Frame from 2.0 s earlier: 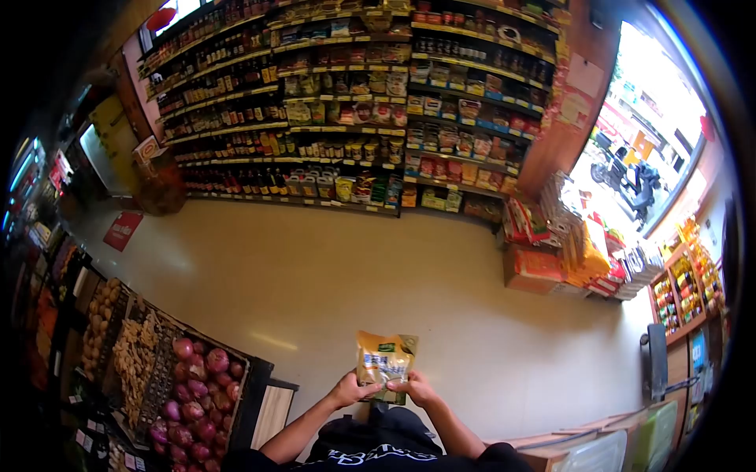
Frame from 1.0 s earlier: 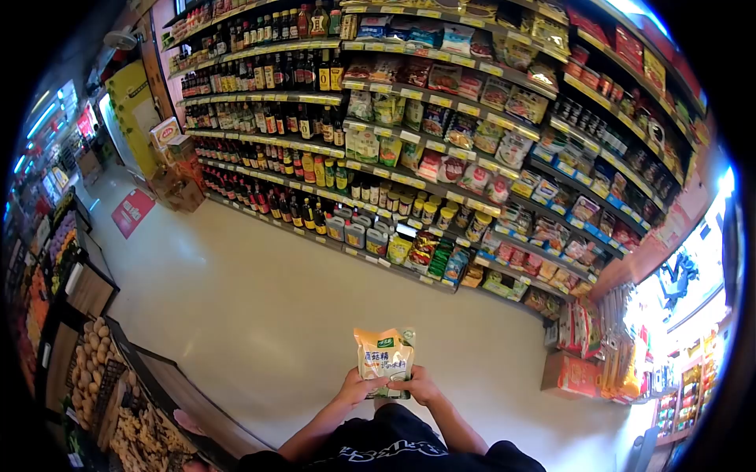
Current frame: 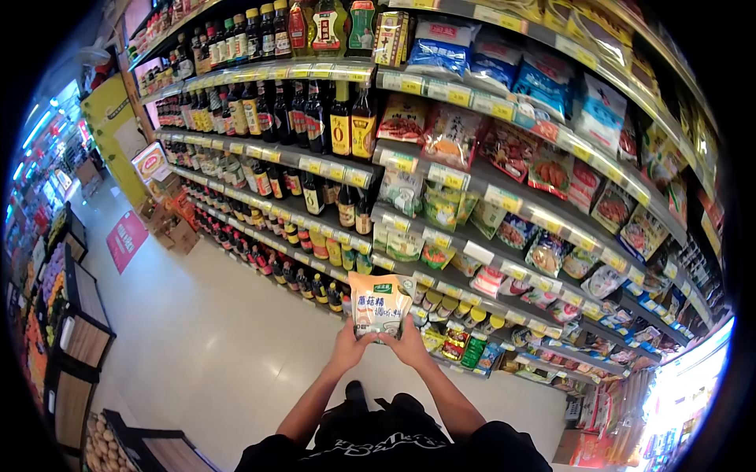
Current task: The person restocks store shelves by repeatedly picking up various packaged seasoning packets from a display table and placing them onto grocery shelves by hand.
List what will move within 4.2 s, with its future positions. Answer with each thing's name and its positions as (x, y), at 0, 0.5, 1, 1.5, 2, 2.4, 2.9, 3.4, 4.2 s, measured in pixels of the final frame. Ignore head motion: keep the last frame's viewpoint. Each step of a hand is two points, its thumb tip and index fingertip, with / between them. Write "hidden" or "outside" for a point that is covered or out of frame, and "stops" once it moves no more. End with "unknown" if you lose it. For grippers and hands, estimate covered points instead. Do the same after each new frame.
orange and white mushroom seasoning pouch: (380, 306) (395, 197) (394, 197) (397, 193) (412, 198) (415, 197) (426, 230) (428, 248) (432, 238)
orange and white mushroom seasoning pouch: (400, 190) hidden hidden hidden hidden hidden (408, 191) (422, 196) (412, 190)
left hand: (375, 334)/(366, 320) (388, 218)/(377, 198) (388, 202)/(380, 185) (392, 203)/(385, 186) (406, 209)/(399, 186) (407, 206)/(402, 188) (408, 198)/(395, 174) (427, 203)/(407, 171) (407, 211)/(403, 195)
right hand: (380, 338)/(400, 314) (394, 218)/(410, 202) (396, 204)/(410, 196) (398, 195)/(411, 192) (418, 207)/(433, 198) (421, 208)/(434, 197) (436, 254)/(446, 243) (437, 272)/(447, 262) (429, 264)/(440, 255)

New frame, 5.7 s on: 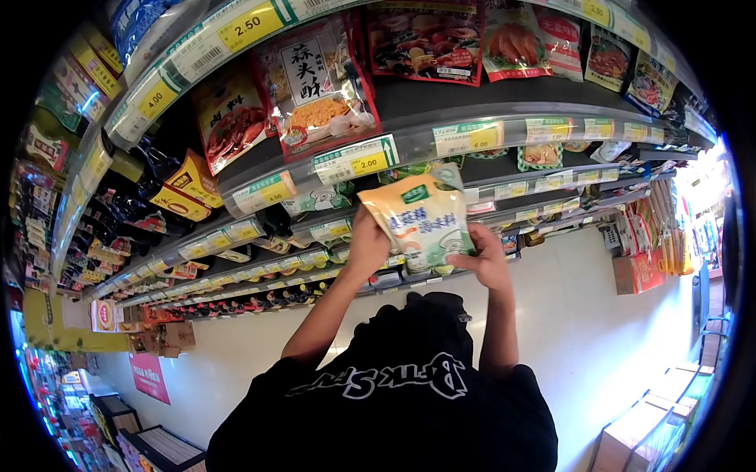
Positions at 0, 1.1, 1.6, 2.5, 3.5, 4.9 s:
orange and white mushroom seasoning pouch: (422, 219) (349, 203) (354, 196) (367, 190) stops
green and yellow seasoning packet: (391, 185) (391, 185) (417, 181) (422, 178) (435, 181) (470, 187)
left hand: (397, 220)/(396, 198) (350, 220)/(315, 198) (352, 201)/(332, 188) (324, 180)/(307, 166) (331, 184)/(316, 169) (436, 169)/(437, 162)
right hand: (449, 260)/(454, 230) (371, 201)/(372, 182) (378, 195)/(381, 181) (432, 173)/(441, 153) (462, 181)/(465, 157) (503, 193)/(497, 182)

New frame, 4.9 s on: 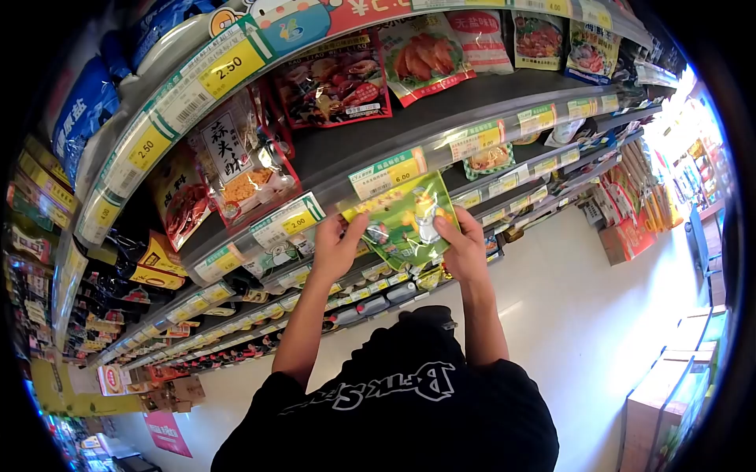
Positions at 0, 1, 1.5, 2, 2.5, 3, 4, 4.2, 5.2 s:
green and yellow seasoning packet: (405, 221) (373, 206) (381, 209) (365, 211) (367, 211) (405, 195) hidden hidden hidden
left hand: (365, 213)/(368, 202) (332, 208)/(326, 191) (292, 190)/(293, 184) (297, 161)/(299, 156) (356, 167)/(345, 162) (376, 164)/(365, 169) (576, 375)/(570, 370) (627, 394)/(624, 390) (630, 456)/(629, 453)
right hand: (439, 219)/(433, 208) (408, 157)/(400, 144) (387, 166)/(391, 148) (359, 147)/(367, 132) (376, 159)/(388, 149) (506, 339)/(506, 349) (616, 457)/(612, 459) outside unknown

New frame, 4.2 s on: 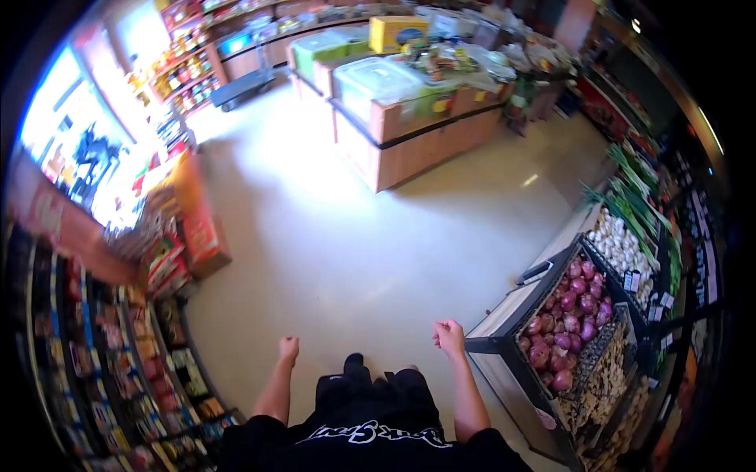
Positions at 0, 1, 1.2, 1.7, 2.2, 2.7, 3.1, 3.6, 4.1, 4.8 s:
yellow spouted seasoning pouch: hidden (463, 61) (463, 61) (463, 61) (460, 58) (469, 83) (469, 110) (458, 189) (436, 401) outside
left hand: (296, 338)/(295, 338) (424, 208)/(420, 209) (440, 163)/(436, 167) (473, 80)/(468, 80) (464, 67)/(456, 65) (482, 84)/(475, 86) (483, 113)/(478, 121) (473, 180)/(468, 188) (443, 393)/(433, 398) outside
right hand: (434, 323)/(436, 326) (506, 158)/(506, 161) (501, 133)/(502, 136) (487, 84)/(487, 85) (467, 65)/(465, 66) (469, 87)/(462, 86) (471, 116)/(466, 114) (451, 189)/(443, 194) (426, 378)/(411, 381) outside

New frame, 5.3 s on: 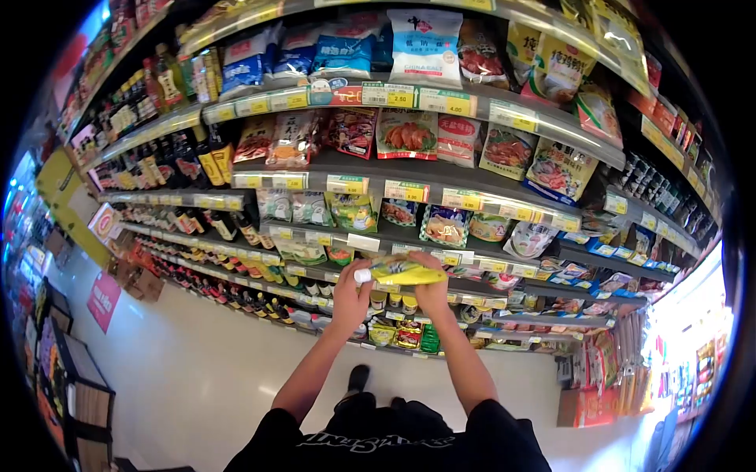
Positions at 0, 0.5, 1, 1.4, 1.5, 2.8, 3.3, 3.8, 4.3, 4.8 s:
yellow spouted seasoning pouch: (402, 273) (366, 205) (344, 203) (337, 202) (335, 200) hidden hidden hidden hidden hidden
left hand: (370, 280)/(367, 266) (352, 220)/(349, 211) (334, 212)/(328, 207) (328, 212)/(321, 209) (324, 210)/(316, 206) outside unknown
right hand: (419, 272)/(413, 256) (381, 218)/(389, 214) (364, 220)/(376, 221) (353, 219)/(363, 217) (351, 220)/(365, 222) outside unknown

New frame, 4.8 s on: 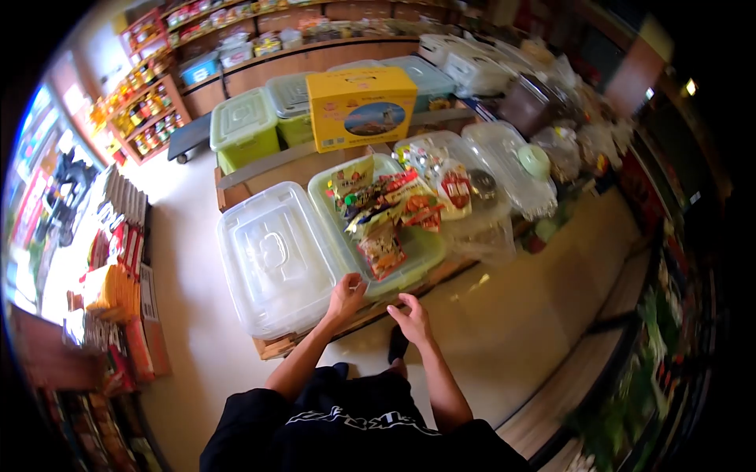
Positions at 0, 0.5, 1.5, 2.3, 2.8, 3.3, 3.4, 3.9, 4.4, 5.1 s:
red-edged fried garlic packet: (382, 250) (383, 242) outside hidden hidden hidden hidden hidden hidden hidden
left hand: (364, 283)/(356, 275) (387, 251)/(379, 249) outside unknown
right hand: (389, 308)/(401, 294) (400, 245)/(400, 231) outside unknown

